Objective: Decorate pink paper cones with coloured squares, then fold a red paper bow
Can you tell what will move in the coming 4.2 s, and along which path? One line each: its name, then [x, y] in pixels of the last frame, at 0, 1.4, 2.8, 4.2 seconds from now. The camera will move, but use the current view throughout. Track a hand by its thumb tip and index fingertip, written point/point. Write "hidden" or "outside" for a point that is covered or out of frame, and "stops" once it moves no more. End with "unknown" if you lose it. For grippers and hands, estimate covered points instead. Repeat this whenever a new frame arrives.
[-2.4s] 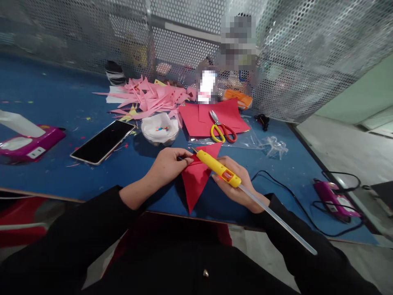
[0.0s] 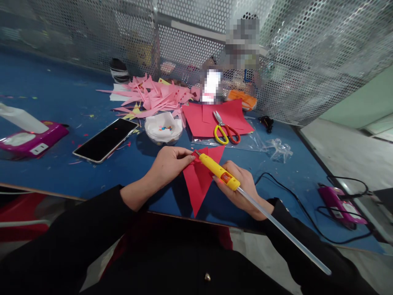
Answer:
yellow hot glue gun: [220, 172] hidden [284, 150] [284, 150]
left hand: [196, 157]/[199, 157] [196, 159]/[197, 160] [186, 181]/[194, 176] [187, 191]/[200, 174]

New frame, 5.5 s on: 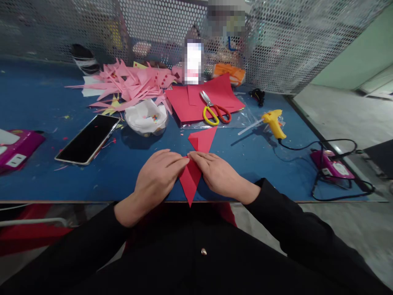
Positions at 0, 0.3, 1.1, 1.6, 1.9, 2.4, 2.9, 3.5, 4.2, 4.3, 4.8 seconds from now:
yellow hot glue gun: [273, 120] [273, 120] [273, 120] [273, 120] [273, 120] [273, 120] [273, 118] [273, 118] [228, 124] [224, 127] [237, 124]
folded red paper bow piece: [193, 166] [193, 166] [194, 166] [194, 166] [193, 167] [193, 165] [195, 160] [196, 147] [208, 152] [207, 154] [207, 148]
left hand: [185, 167]/[189, 163] [194, 181]/[189, 165] [187, 172]/[187, 165] [188, 178]/[188, 175] [181, 173]/[184, 171] [182, 170]/[184, 167] [201, 143]/[187, 143] [192, 137]/[192, 141] [207, 141]/[205, 144] [208, 141]/[205, 144] [200, 136]/[202, 140]
right hand: [202, 169]/[188, 156] [200, 170]/[187, 157] [202, 168]/[188, 156] [202, 169]/[187, 157] [203, 169]/[187, 157] [204, 168]/[188, 155] [261, 122]/[269, 111] [273, 124]/[275, 121] [214, 136]/[216, 135] [212, 141]/[216, 139] [221, 133]/[225, 131]

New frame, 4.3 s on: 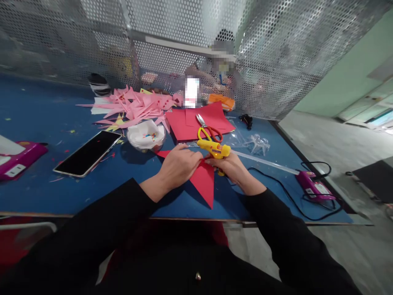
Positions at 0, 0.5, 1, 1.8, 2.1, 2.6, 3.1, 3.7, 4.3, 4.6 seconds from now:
yellow hot glue gun: [214, 148] [224, 147] [217, 162] [215, 163] [215, 163] [215, 162] [221, 154] [258, 133] [258, 141] [258, 141]
folded red paper bow piece: [200, 171] [200, 165] [194, 161] [195, 163] [194, 163] [194, 163] [194, 163] [192, 170] stops
left hand: [201, 159]/[199, 162] [194, 154]/[196, 158] [191, 148]/[192, 154] [191, 149]/[195, 151] [192, 149]/[195, 151] [191, 149]/[195, 149] [190, 151]/[194, 152] [196, 161]/[199, 162] [201, 188]/[198, 168] [201, 189]/[199, 167]
right hand: [205, 159]/[208, 157] [212, 153]/[216, 151] [207, 168]/[217, 168] [207, 166]/[217, 168] [206, 166]/[218, 169] [206, 166]/[218, 168] [212, 159]/[221, 161] [255, 138]/[256, 139] [222, 162]/[215, 150] [204, 187]/[196, 168]

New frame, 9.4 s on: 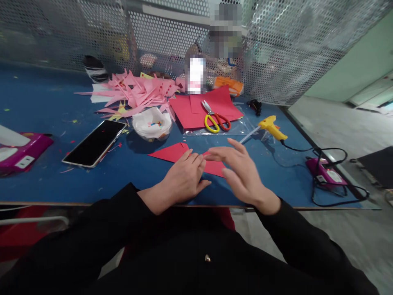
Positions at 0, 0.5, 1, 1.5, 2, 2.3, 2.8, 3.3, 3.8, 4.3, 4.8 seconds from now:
folded red paper bow piece: [196, 160] [197, 161] [197, 160] [195, 163] [194, 159] [194, 161] [203, 172] stops
left hand: [211, 181]/[205, 162] [210, 181]/[207, 161] [210, 180]/[206, 161] [180, 158]/[178, 148] [173, 160]/[165, 158] [182, 166]/[178, 159] [198, 176]/[195, 176] [198, 176]/[196, 178] [200, 174]/[198, 177] [201, 174]/[197, 177] [200, 171]/[197, 178]
right hand: [217, 173]/[208, 158] [209, 178]/[205, 159] [205, 173]/[206, 153] [216, 173]/[218, 156] [216, 166]/[207, 162] [205, 165]/[201, 167] [213, 175]/[209, 175] [208, 175]/[206, 179] [208, 174]/[207, 178] [208, 175]/[208, 179] [210, 173]/[210, 178]

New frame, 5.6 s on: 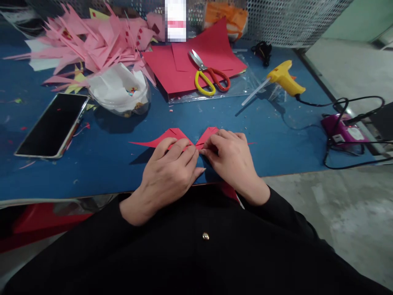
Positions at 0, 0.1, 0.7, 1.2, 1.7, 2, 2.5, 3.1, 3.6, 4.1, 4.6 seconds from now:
left hand: [205, 166]/[199, 154] [205, 168]/[199, 154] [208, 172]/[203, 151] [220, 177]/[211, 149] [221, 176]/[213, 148] [227, 180]/[218, 148] [227, 180]/[221, 151] [224, 178]/[220, 154] [182, 148]/[180, 154] [180, 147]/[177, 154] [168, 147]/[165, 154]
right hand: [206, 145]/[207, 152] [208, 146]/[210, 152] [215, 146]/[219, 152] [221, 146]/[225, 151] [231, 145]/[234, 150] [230, 145]/[234, 149] [244, 142]/[251, 149] [215, 174]/[214, 149] [192, 182]/[197, 149] [189, 183]/[193, 152] [181, 186]/[186, 152]

